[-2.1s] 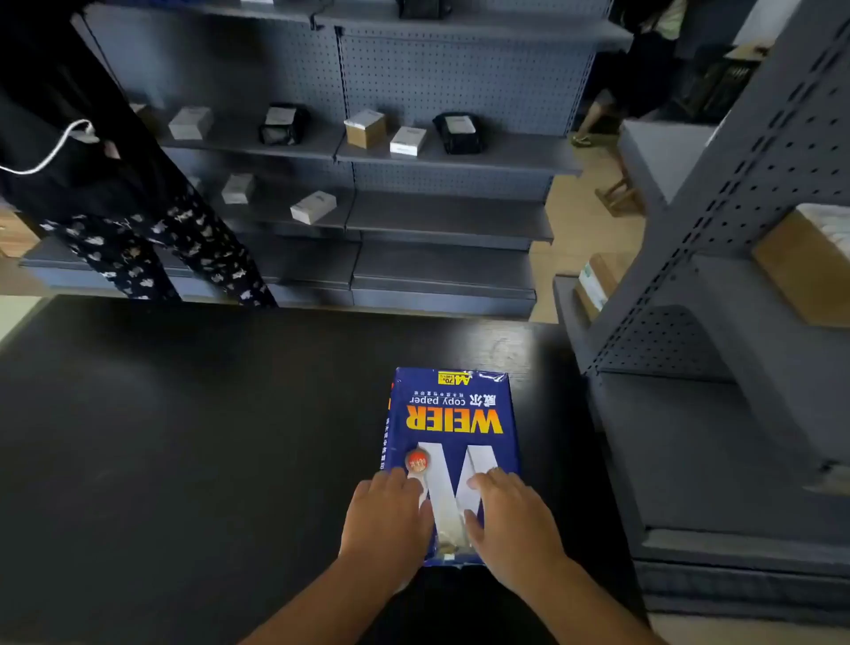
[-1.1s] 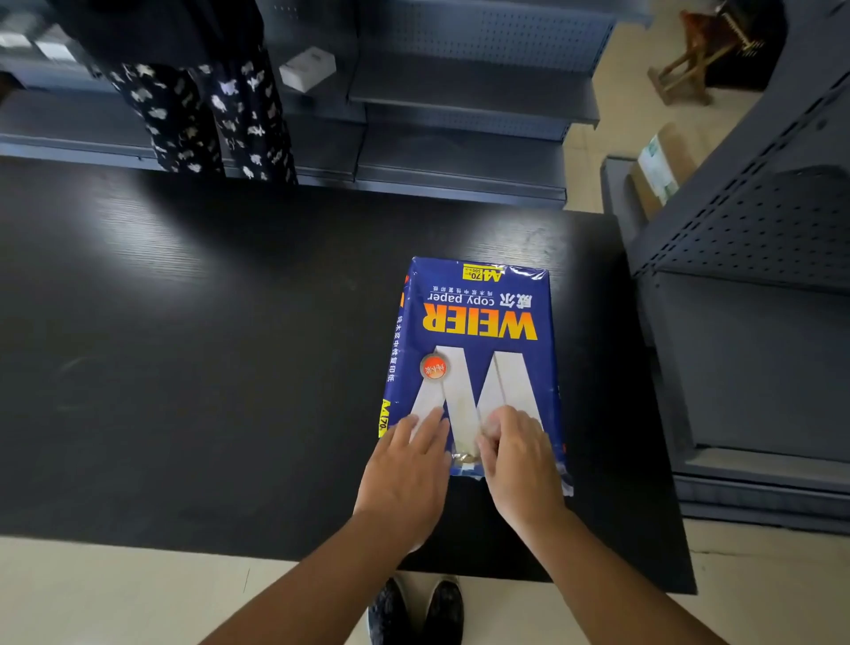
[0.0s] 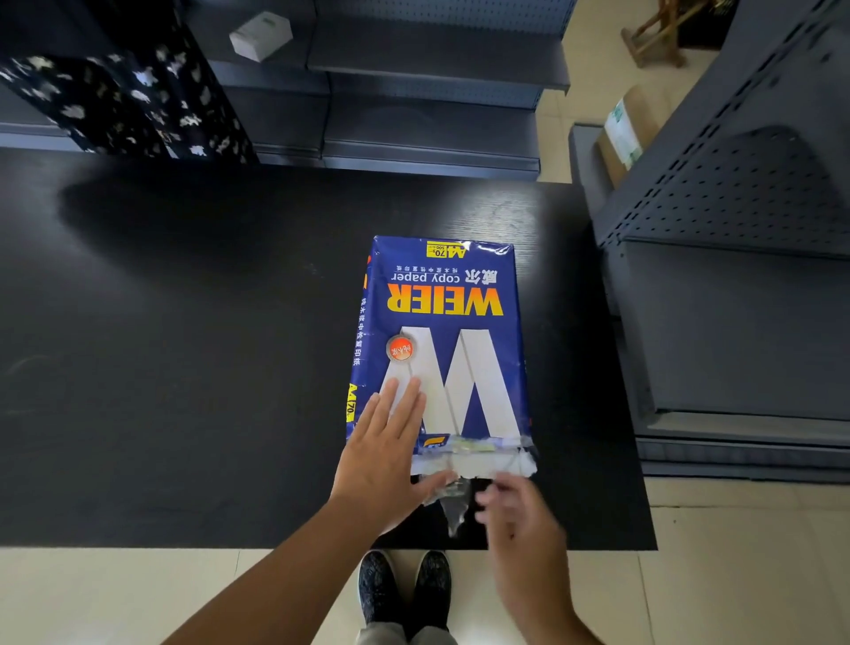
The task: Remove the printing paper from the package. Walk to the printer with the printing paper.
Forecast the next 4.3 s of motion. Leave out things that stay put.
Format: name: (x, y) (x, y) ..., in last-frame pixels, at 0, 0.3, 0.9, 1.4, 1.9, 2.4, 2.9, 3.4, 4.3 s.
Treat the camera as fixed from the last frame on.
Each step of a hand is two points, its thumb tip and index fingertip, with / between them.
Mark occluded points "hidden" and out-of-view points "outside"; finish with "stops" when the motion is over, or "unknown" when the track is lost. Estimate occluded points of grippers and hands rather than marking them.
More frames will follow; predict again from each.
white printing paper: hidden hidden hidden (455, 463) (452, 494) (446, 515) (460, 623) outside hidden
left hand: (456, 470)/(423, 390) (451, 465)/(419, 396) (445, 476)/(416, 407) (421, 496)/(392, 433) (374, 488)/(357, 454) (373, 515)/(371, 476) outside/(357, 613) outside unknown
right hand: (487, 492)/(483, 478) (515, 451)/(518, 439) (498, 448)/(505, 445) (514, 470)/(514, 466) (543, 528)/(531, 486) (524, 506)/(522, 470) outside/(543, 585) outside unknown

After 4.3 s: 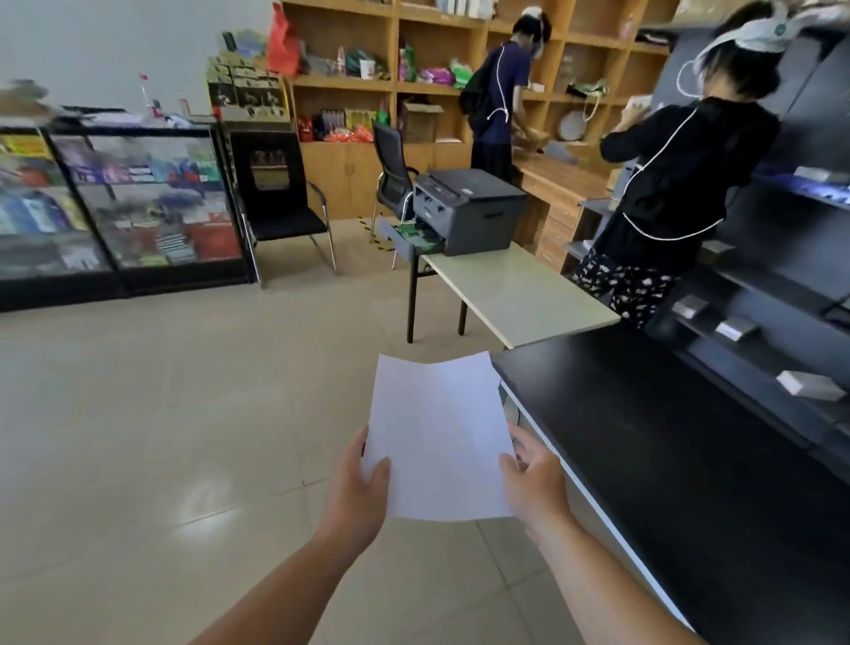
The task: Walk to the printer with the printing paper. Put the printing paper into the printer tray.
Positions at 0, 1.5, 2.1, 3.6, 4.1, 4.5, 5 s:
white printing paper: (438, 436) (339, 229) (336, 202) (383, 197) (390, 216) (399, 219) (408, 220)
left hand: (383, 460)/(384, 423) (313, 241)/(310, 225) (313, 210)/(309, 201) (367, 195)/(373, 192) (375, 210)/(383, 207) (385, 214)/(392, 214) (395, 212)/(402, 213)
right hand: (513, 464)/(495, 422) (372, 239)/(368, 224) (362, 210)/(358, 197) (389, 207)/(398, 203) (392, 229)/(403, 230) (401, 231)/(410, 228) (413, 232)/(423, 233)

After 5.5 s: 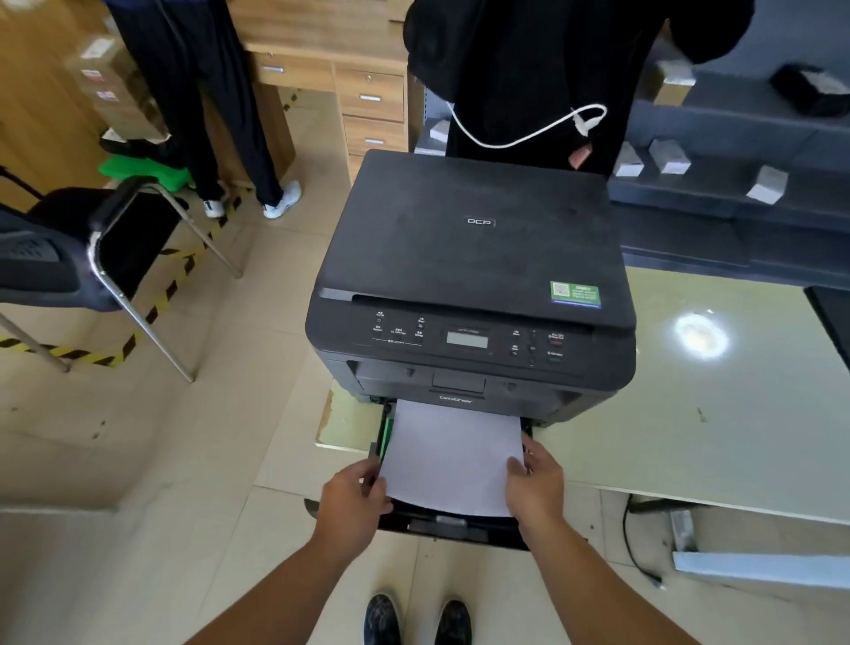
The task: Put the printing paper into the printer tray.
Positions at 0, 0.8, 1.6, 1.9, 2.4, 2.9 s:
left hand: (377, 482)/(383, 465) (375, 470)/(380, 454) (396, 468)/(384, 437) (397, 462)/(379, 436) (394, 466)/(395, 448) (402, 593)/(416, 577)
right hand: (515, 463)/(518, 436) (502, 438)/(518, 417) (526, 480)/(523, 479) (524, 478)/(521, 476) (520, 473)/(523, 475) (469, 583)/(473, 583)

